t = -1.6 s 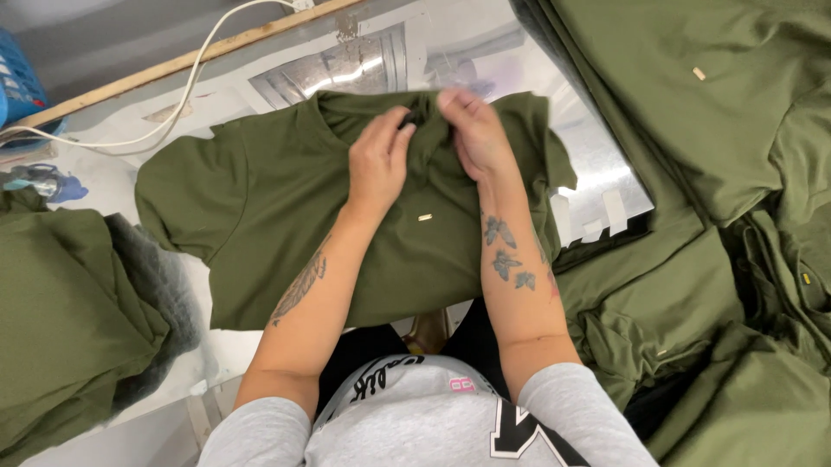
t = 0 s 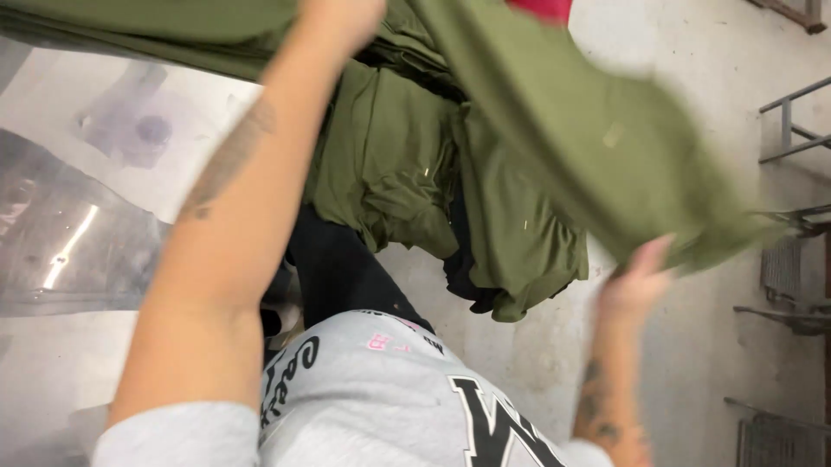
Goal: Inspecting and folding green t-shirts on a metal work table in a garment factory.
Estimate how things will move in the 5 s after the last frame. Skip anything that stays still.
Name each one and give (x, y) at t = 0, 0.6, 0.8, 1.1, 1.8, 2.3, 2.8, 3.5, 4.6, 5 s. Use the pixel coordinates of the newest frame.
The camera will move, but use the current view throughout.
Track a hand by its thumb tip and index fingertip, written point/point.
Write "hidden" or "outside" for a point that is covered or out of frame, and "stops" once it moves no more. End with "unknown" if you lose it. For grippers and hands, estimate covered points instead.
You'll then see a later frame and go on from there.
green t-shirt: (597, 143) (331, 245) stops
green t-shirt: (387, 162) (387, 162) (379, 146) (378, 131) (336, 199) outside outside outside outside outside
black thread snips: hidden (168, 206) (129, 243) (251, 216) (244, 304) outside outside outside outside (16, 385)
right hand: (658, 238)/(648, 221) (421, 168)/(437, 169) (436, 131)/(434, 136) (336, 171)/(334, 178) (281, 204)/(274, 170) (72, 215)/outside (118, 269)/(40, 267) (120, 282)/(107, 284) (69, 313)/(62, 326) (81, 316)/(70, 326)

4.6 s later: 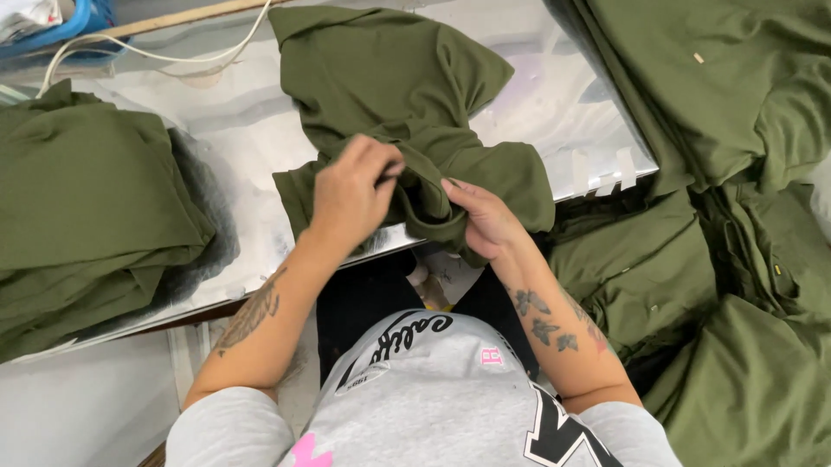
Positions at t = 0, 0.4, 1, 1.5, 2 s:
black thread snips: (387, 173) (395, 195) (401, 206) (390, 197) (408, 195)
left hand: (396, 170)/(397, 159) (407, 186)/(408, 179) (407, 192)/(412, 191) (409, 193)/(410, 191) (407, 201)/(407, 183)
right hand: (443, 184)/(423, 182) (445, 193)/(426, 187) (441, 198)/(429, 201) (441, 199)/(431, 200) (449, 189)/(434, 193)

